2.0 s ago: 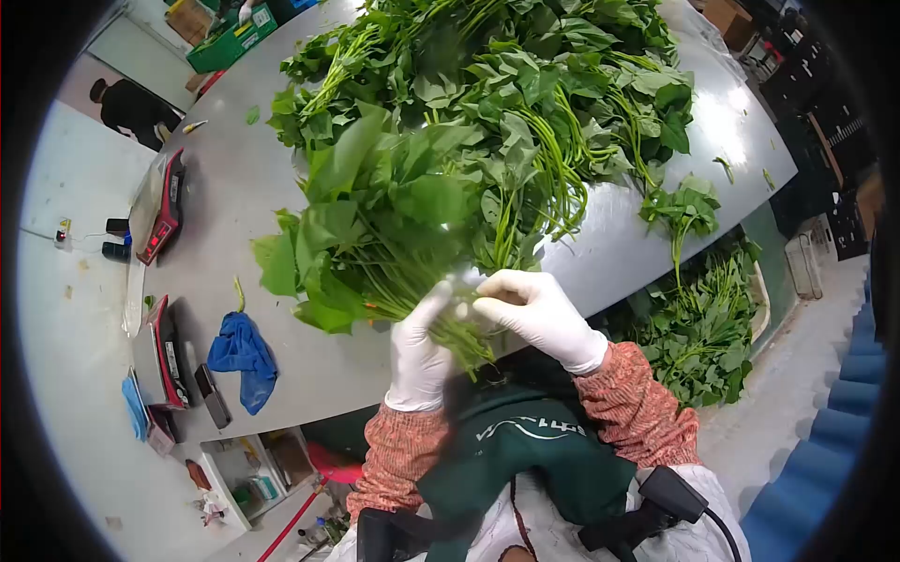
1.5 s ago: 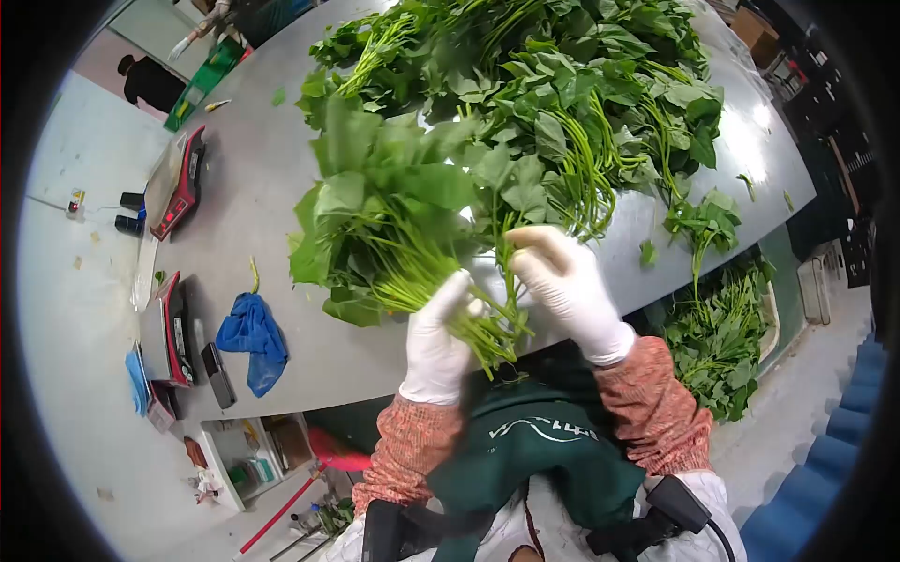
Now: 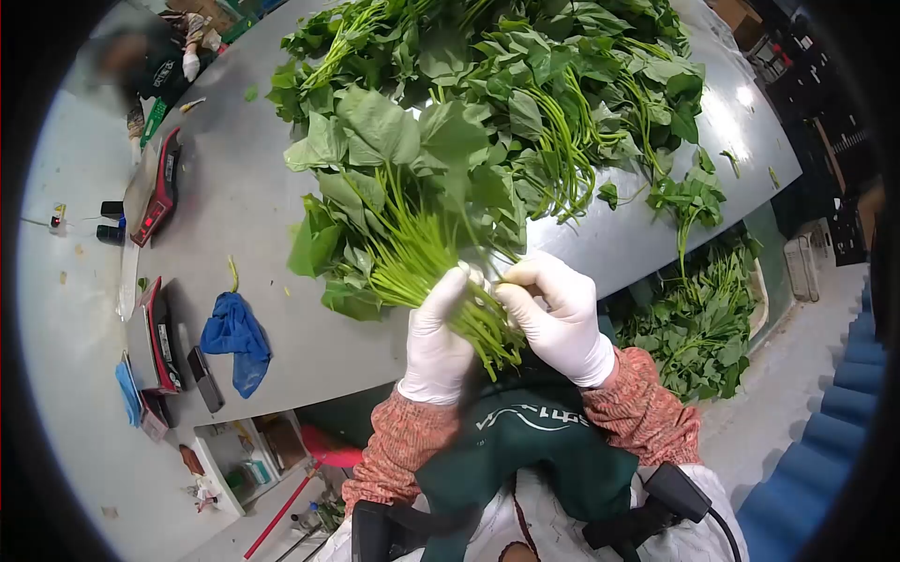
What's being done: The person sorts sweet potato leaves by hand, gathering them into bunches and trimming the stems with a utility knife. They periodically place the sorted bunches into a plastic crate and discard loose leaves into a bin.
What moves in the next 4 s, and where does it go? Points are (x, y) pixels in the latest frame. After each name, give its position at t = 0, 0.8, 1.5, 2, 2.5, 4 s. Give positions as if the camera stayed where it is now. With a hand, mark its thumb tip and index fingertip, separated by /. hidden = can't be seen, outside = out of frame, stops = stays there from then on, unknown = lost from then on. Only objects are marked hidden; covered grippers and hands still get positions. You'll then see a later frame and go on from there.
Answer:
large bunch of sweet potato leaves: (405, 232) (388, 221) (290, 235) (328, 227) (321, 214) (339, 228)
left hand: (453, 275)/(460, 268) (456, 284)/(453, 262) (375, 282)/(380, 256) (418, 253)/(415, 251) (399, 254)/(403, 241) (401, 256)/(401, 240)
right hand: (512, 283)/(515, 272) (473, 279)/(478, 273) (524, 265)/(527, 258) (509, 244)/(514, 240) (480, 236)/(472, 220) (620, 220)/(623, 229)

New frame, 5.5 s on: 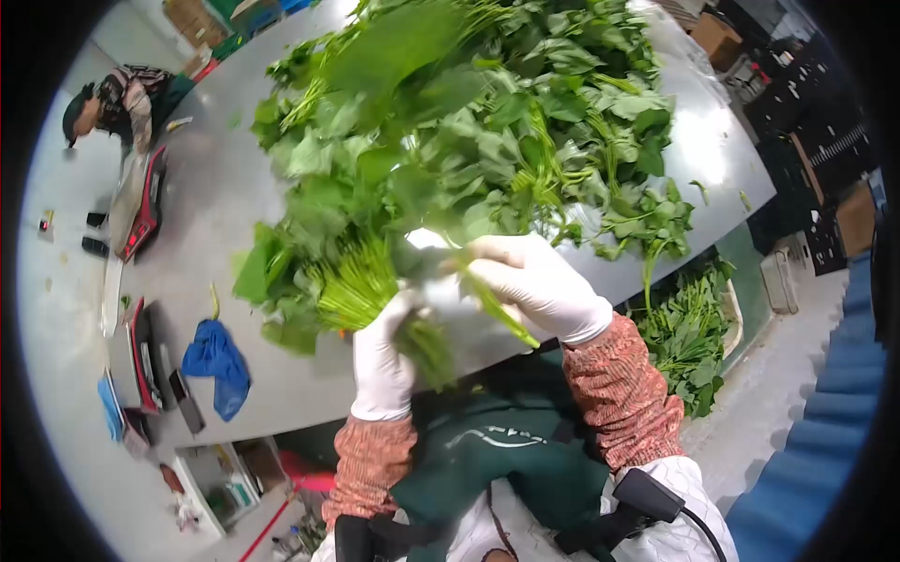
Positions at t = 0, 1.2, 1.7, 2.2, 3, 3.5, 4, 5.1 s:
large bunch of sweet potato leaves: (345, 260) (293, 287) (297, 286) (285, 251) (317, 272) (388, 264) (364, 261) (250, 284)
sweet potato sprig: hidden hidden hidden (511, 178) (465, 175) (450, 215) hidden hidden
left hand: (402, 295)/(402, 284) (372, 301)/(363, 288) (405, 328)/(390, 299) (360, 296)/(362, 300) (389, 306)/(392, 298) (454, 311)/(462, 303) (411, 298)/(413, 292) (344, 313)/(354, 306)
right hand: (474, 268)/(459, 273) (596, 242)/(579, 249) (408, 324)/(409, 310) (571, 208)/(574, 200) (511, 265)/(518, 250) (464, 336)/(477, 313) (530, 311)/(514, 298) (459, 313)/(466, 308)

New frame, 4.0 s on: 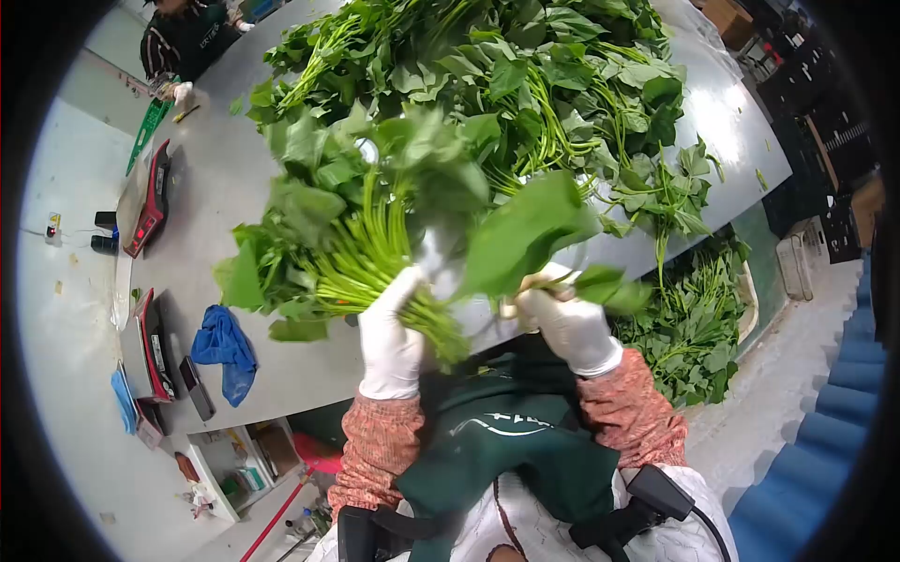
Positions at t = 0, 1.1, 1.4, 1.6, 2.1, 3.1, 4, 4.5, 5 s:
large bunch of sweet potato leaves: (359, 239) (245, 266) (355, 234) (358, 238) (341, 238) (313, 229) (144, 290) (468, 247) (654, 321)
orange utility knife: (339, 252) (339, 252) hidden hidden hidden hidden (324, 272) (640, 293) (718, 314)
sweet potato sprig: hidden (479, 149) (399, 187) hidden hidden hidden hidden hidden hidden
left hand: (408, 275)/(410, 269) (336, 292)/(347, 285) (410, 293)/(410, 274) (417, 296)/(420, 276) (409, 290)/(407, 277) (381, 417)/(355, 363) (152, 237)/(143, 223) (504, 215)/(495, 208) (714, 326)/(712, 313)
right hand: (532, 288)/(515, 274) (455, 290)/(463, 285) (430, 309)/(440, 285) (437, 308)/(452, 298) (620, 200)/(568, 191) (398, 332)/(375, 286) (334, 281)/(345, 245) (600, 300)/(626, 264) (697, 309)/(703, 306)

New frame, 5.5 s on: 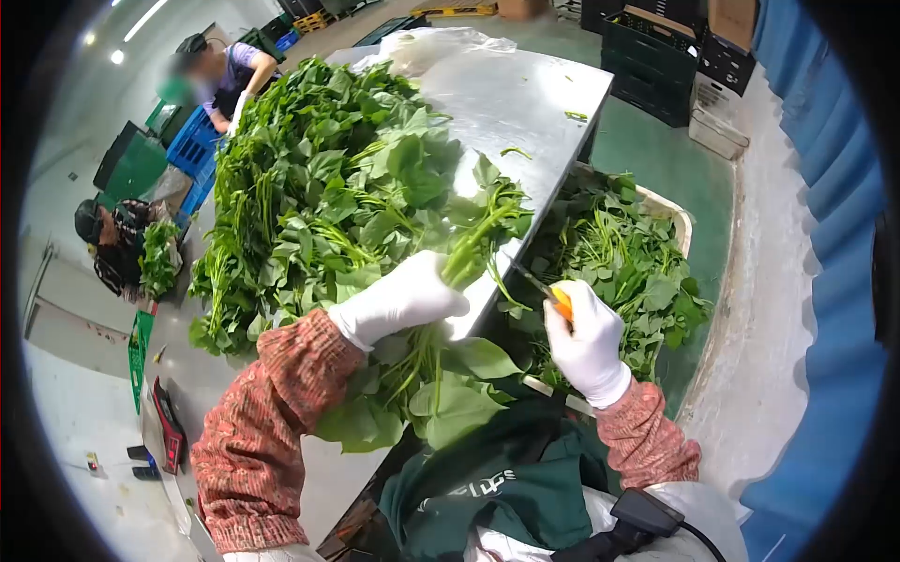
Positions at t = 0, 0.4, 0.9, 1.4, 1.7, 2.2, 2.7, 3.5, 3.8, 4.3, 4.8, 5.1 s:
large bunch of sweet potato leaves: (429, 330) (265, 388) (173, 445) (191, 415) (188, 405) stops
orange utility knife: (555, 298) (501, 311) (423, 344) (453, 346) (396, 359) (288, 442) (296, 437) stops
small bunch of sweet potato leaves: hidden hidden hidden hidden hidden hidden (302, 294) (280, 324) (279, 320) (286, 331) (270, 387) (273, 378)
left hand: (462, 306)/(465, 293) (276, 355)/(270, 330) (171, 413)/(159, 407) (194, 375)/(177, 384) (176, 367)/(167, 363) (259, 461)/(243, 450) (312, 433)/(296, 419) (321, 352)/(322, 343) (308, 345)/(313, 341) (305, 352)/(313, 350) (301, 367)/(302, 358) (288, 372)/(286, 363)
right hand: (551, 307)/(559, 294) (493, 317)/(494, 314) (415, 349)/(414, 347) (445, 349)/(444, 348) (391, 363)/(385, 352) (298, 422)/(289, 408) (364, 301)/(362, 291) (352, 351)/(345, 340) (358, 344)/(353, 337) (342, 355)/(335, 334) (355, 386)/(359, 380) (423, 293)/(414, 271)

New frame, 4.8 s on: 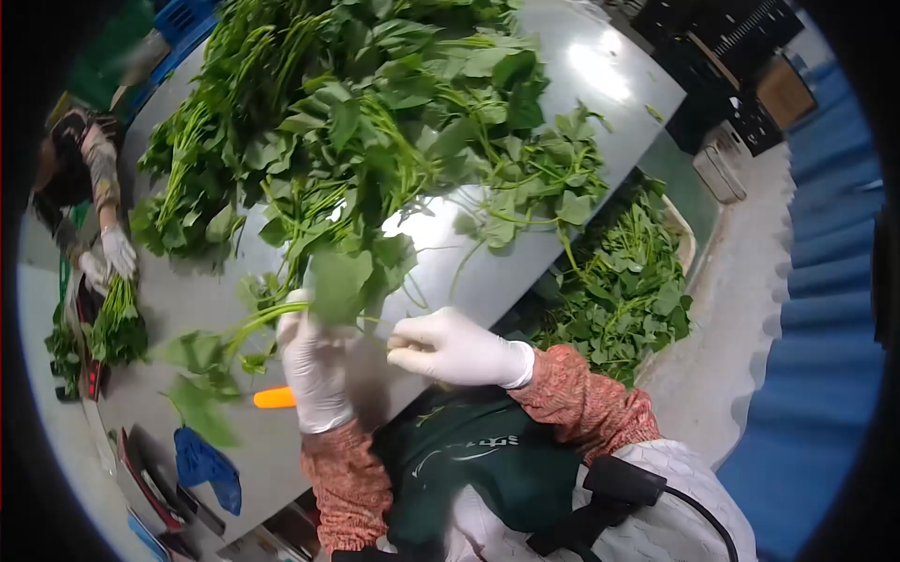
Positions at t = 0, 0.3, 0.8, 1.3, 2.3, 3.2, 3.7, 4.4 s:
small bunch of sweet potato leaves: (260, 337) (272, 326) (263, 291) (270, 332) (279, 303) (309, 309) (287, 316) (267, 321)
small heap of loose leaves: (548, 180) (571, 165) hidden hidden hidden hidden hidden hidden
sweet potato sprig: hidden hidden hidden (359, 113) (311, 280) hidden hidden hidden
left hand: (317, 309)/(315, 294) (299, 318)/(295, 302) (310, 297)/(336, 287) (276, 363)/(309, 402) (329, 331)/(335, 314) (351, 330)/(355, 321) (339, 342)/(337, 325) (319, 352)/(327, 340)
right hand: (402, 349)/(403, 339) (493, 236)/(492, 206) (585, 240)/(588, 220) (415, 154)/(419, 151) (377, 333)/(384, 258) (381, 333)/(373, 323) (393, 329)/(391, 325) (395, 299)/(387, 303)

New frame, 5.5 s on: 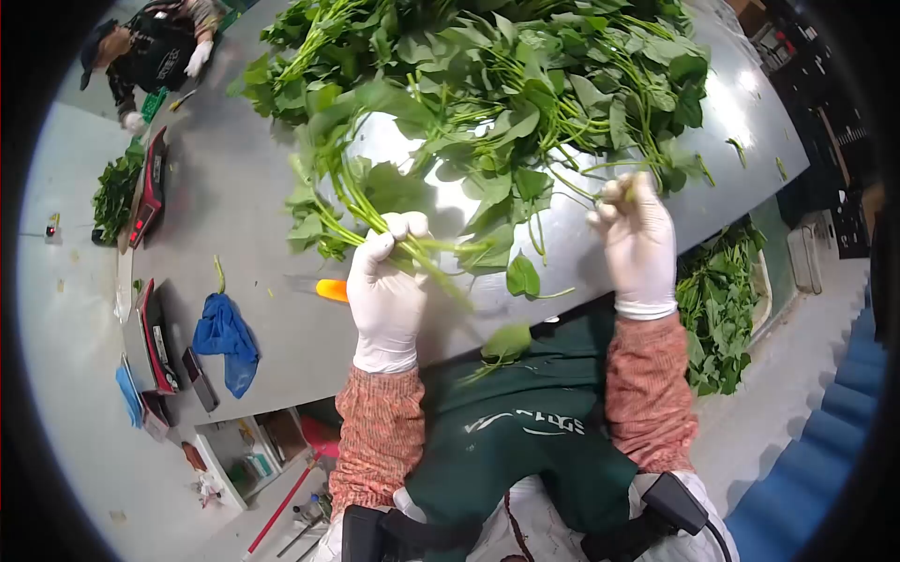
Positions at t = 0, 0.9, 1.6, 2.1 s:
small bunch of sweet potato leaves: (366, 197) (389, 201) (401, 208) (368, 203)
left hand: (389, 237)/(403, 229) (438, 245)/(457, 239) (415, 243)/(428, 226) (413, 252)/(430, 226)
right hand: (632, 184)/(597, 186) (501, 272)/(512, 275) (490, 301)/(493, 269) (517, 302)/(534, 213)

